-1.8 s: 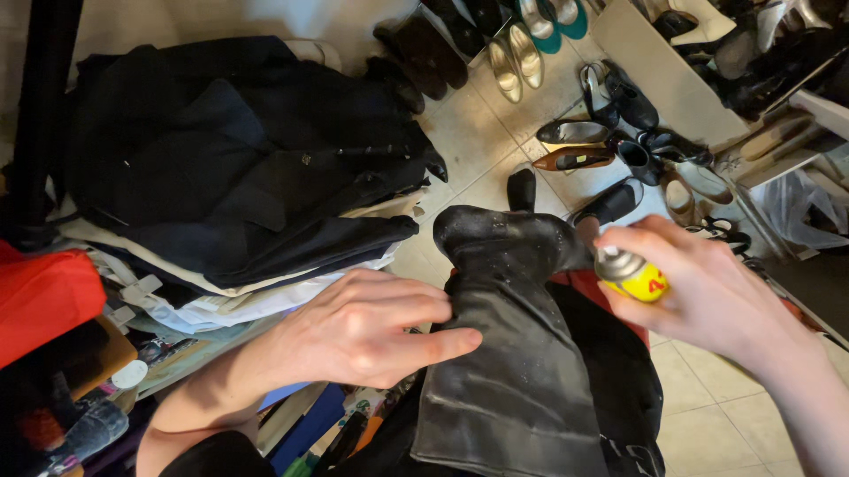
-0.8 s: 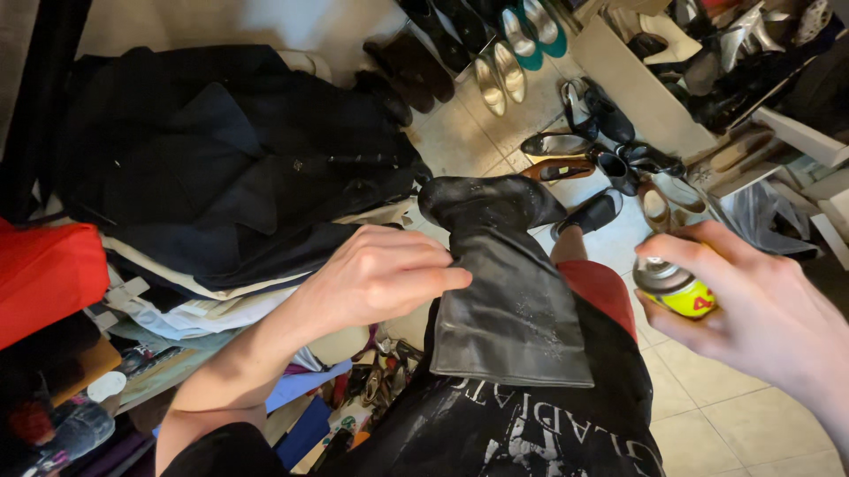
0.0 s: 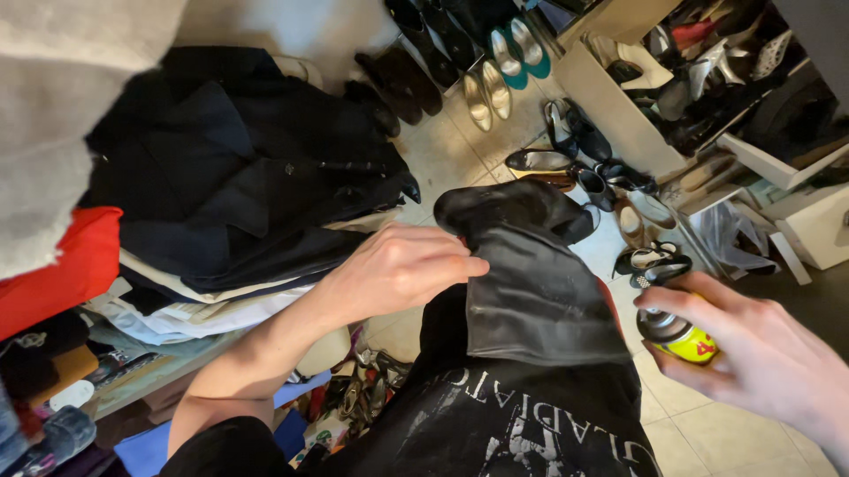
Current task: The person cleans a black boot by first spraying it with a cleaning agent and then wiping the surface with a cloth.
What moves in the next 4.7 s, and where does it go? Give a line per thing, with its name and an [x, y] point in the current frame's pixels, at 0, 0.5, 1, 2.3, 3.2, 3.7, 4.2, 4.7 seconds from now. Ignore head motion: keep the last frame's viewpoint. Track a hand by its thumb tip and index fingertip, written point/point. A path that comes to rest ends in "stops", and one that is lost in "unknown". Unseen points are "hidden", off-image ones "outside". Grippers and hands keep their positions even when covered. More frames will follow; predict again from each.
black leather boot: [531, 272] [522, 276] [527, 291] [517, 307] [529, 262] [528, 196] [578, 128] [650, 69]
yellow spray can: [679, 333] [666, 303] [637, 282] [678, 292] [676, 308] outside [762, 210] [725, 151]
left hand: [469, 268]/[478, 273] [460, 266]/[474, 277] [472, 284]/[477, 290] [456, 294]/[462, 304] [457, 252]/[465, 255] [478, 208]/[436, 229] [538, 145]/[498, 182] [615, 85]/[584, 125]
right hand: [658, 364]/[645, 311] [644, 339]/[635, 282] [616, 311]/[599, 276] [659, 326]/[643, 271] [654, 349]/[627, 294] [781, 294]/outside [702, 237]/[784, 182] [675, 177]/[707, 143]

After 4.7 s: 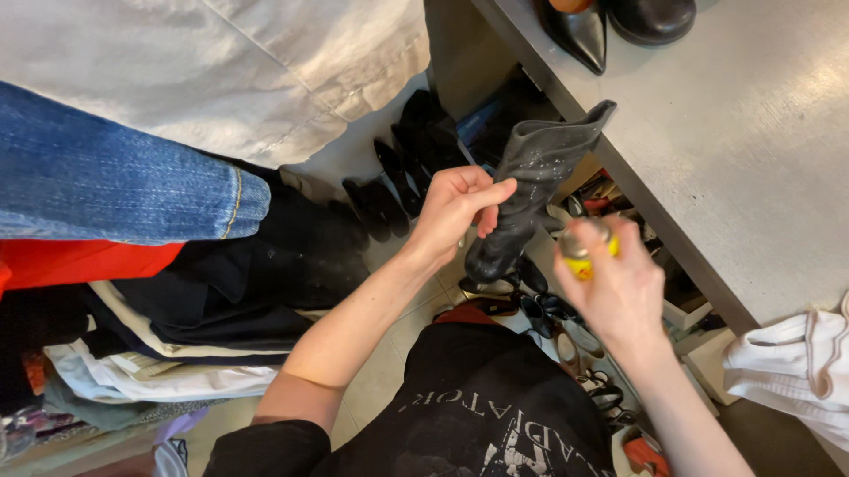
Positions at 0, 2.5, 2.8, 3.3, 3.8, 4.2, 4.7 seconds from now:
black leather boot: [531, 186] [503, 234] [520, 246] [514, 252] [519, 246] [599, 255] [630, 267]
yellow spray can: [588, 248] outside stops
yellow cloth with red stitching: hidden outside outside outside outside [622, 379] [597, 354]
left hand: [514, 192]/[500, 212] [459, 228]/[441, 234] [471, 237]/[454, 243] [474, 243]/[459, 251] [477, 229]/[460, 236] [539, 245]/[516, 264] [555, 265]/[570, 267]
right hand: [558, 257]/[571, 235] outside outside outside outside [566, 419]/[595, 406] [585, 341]/[584, 348]

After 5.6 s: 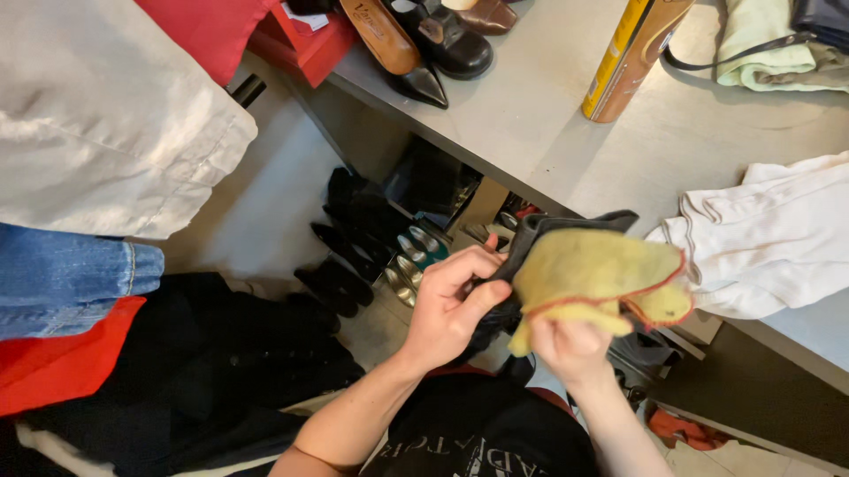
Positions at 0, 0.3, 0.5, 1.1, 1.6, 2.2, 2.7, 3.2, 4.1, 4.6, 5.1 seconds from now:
black leather boot: [515, 272] [499, 259] [491, 272] [447, 268] [429, 255] [453, 276] [453, 349] [470, 325] [456, 309] [457, 303] [439, 294]
yellow cloth with red stitching: [597, 276] [574, 256] [559, 243] [539, 242] [491, 280] [552, 294] [518, 330] [500, 309] [516, 329] [505, 317] [513, 302]
left hand: [514, 284]/[507, 298] [496, 271]/[496, 285] [489, 271]/[485, 287] [433, 269]/[430, 286] [408, 268]/[403, 286] [388, 298]/[399, 301] [433, 341]/[432, 351] [440, 312]/[435, 328] [439, 324]/[447, 320] [452, 336]/[459, 321] [449, 291]/[434, 283]
right hand: [550, 295]/[551, 295] [533, 291]/[530, 298] [535, 281]/[534, 286] [523, 256]/[516, 262] [456, 315]/[458, 328] [566, 293]/[571, 271] [557, 356]/[544, 347] [527, 299]/[503, 291] [544, 375]/[539, 381] [519, 358]/[516, 364] [500, 362]/[503, 369]

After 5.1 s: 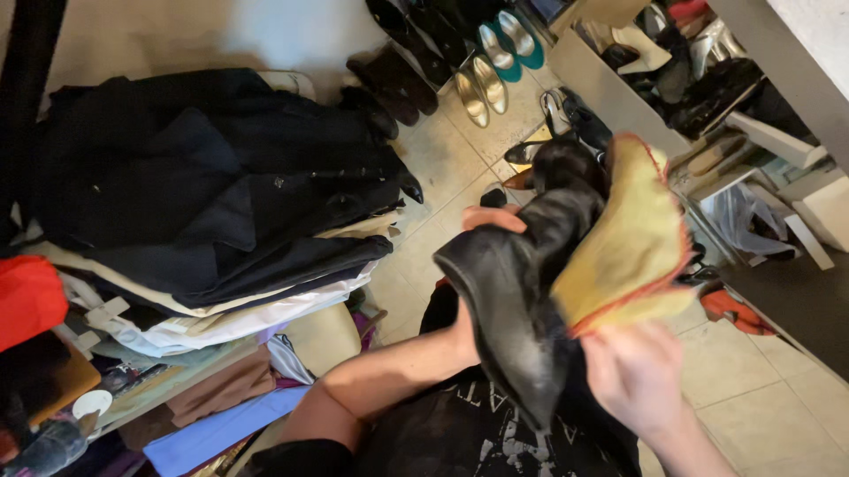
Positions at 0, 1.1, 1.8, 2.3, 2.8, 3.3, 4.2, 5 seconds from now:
black leather boot: [517, 272] [507, 221] [500, 202] [509, 198] [511, 193] [521, 199] [531, 310] [546, 216]
yellow cloth with red stitching: [630, 252] [575, 238] [572, 242] [617, 308] [618, 210] [653, 302] [606, 263] [787, 331]
left hand: [536, 277]/[513, 244] [488, 192]/[514, 204] [477, 176]/[523, 185] [483, 170]/[472, 175] [480, 190]/[483, 191] [449, 194]/[443, 190] [516, 262]/[537, 277] [469, 221]/[459, 235]
right hand: [578, 341]/[580, 352] [548, 360]/[532, 358] [544, 346]/[532, 344] [646, 338]/[628, 341] [558, 309]/[545, 304] [734, 331]/[734, 269] [573, 352]/[564, 357] outside

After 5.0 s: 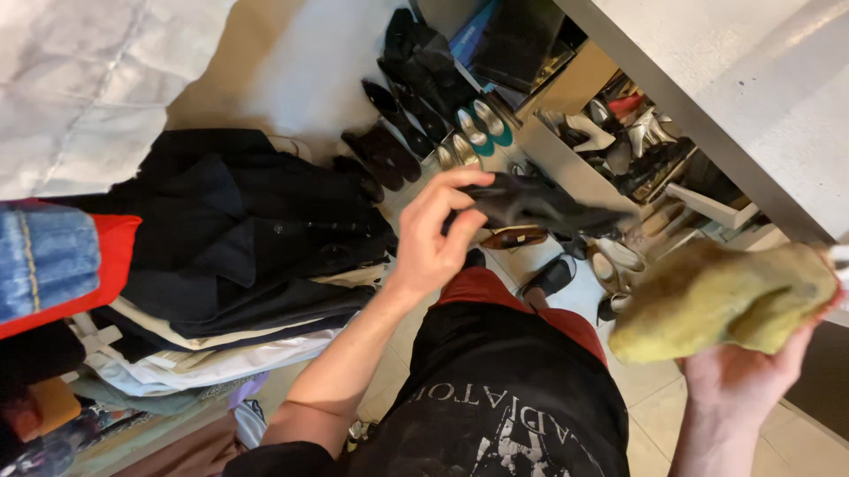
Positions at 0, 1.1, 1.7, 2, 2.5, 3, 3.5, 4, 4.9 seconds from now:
black leather boot: [537, 205] [598, 166] [548, 154] [585, 203] [591, 179] [531, 181] [554, 166] [595, 155] [556, 167]
yellow cloth with red stitching: [723, 298] [637, 201] [677, 279] [666, 227] [588, 243] [709, 306] [592, 223] [595, 246] [636, 220]
left hand: [479, 212]/[471, 224] [529, 201]/[520, 223] [467, 170]/[462, 199] [531, 218]/[517, 238] [522, 218]/[513, 235] [419, 191]/[415, 220] [475, 184]/[476, 206] [495, 197]/[493, 220] [461, 190]/[465, 212]
right hand: [808, 316]/[802, 257] [569, 257]/[552, 270] [785, 322]/[743, 275] [593, 272]/[587, 263] [540, 282]/[535, 266] [807, 381]/[760, 261] [551, 281]/[552, 257] [543, 291]/[537, 266] [664, 252]/[674, 210]

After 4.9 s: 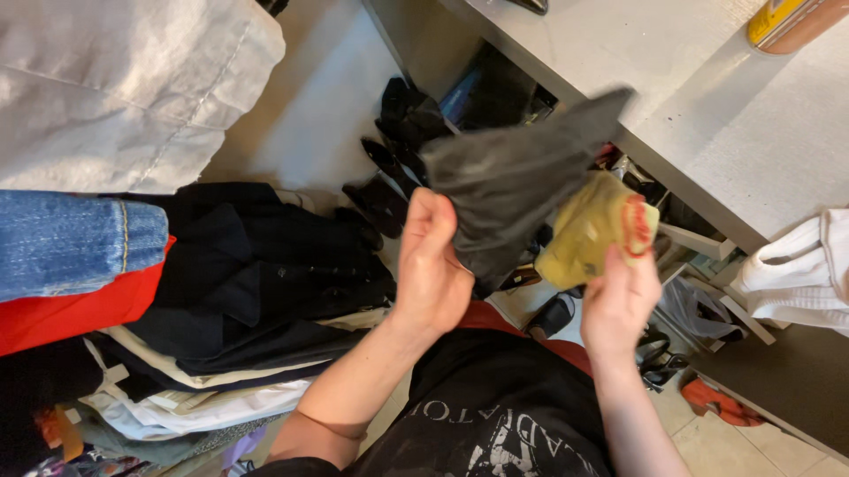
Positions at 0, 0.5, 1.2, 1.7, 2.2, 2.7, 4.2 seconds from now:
black leather boot: [517, 186] [495, 224] [509, 219] [495, 205] [524, 191] [514, 181] [499, 154]
yellow cloth with red stitching: [594, 232] [556, 230] [579, 218] [652, 263] [581, 298] [550, 282] [538, 271]
left hand: [441, 208]/[446, 227] [452, 218]/[459, 231] [459, 218]/[474, 205] [408, 198]/[427, 186] [452, 208]/[463, 222] [454, 199]/[474, 192] [433, 195]/[449, 185]
right hand: [621, 257]/[624, 221] [569, 268]/[558, 250] [541, 271]/[525, 239] [721, 302]/[691, 237] [540, 346]/[531, 321] [532, 305]/[527, 282] [502, 314]/[498, 304]

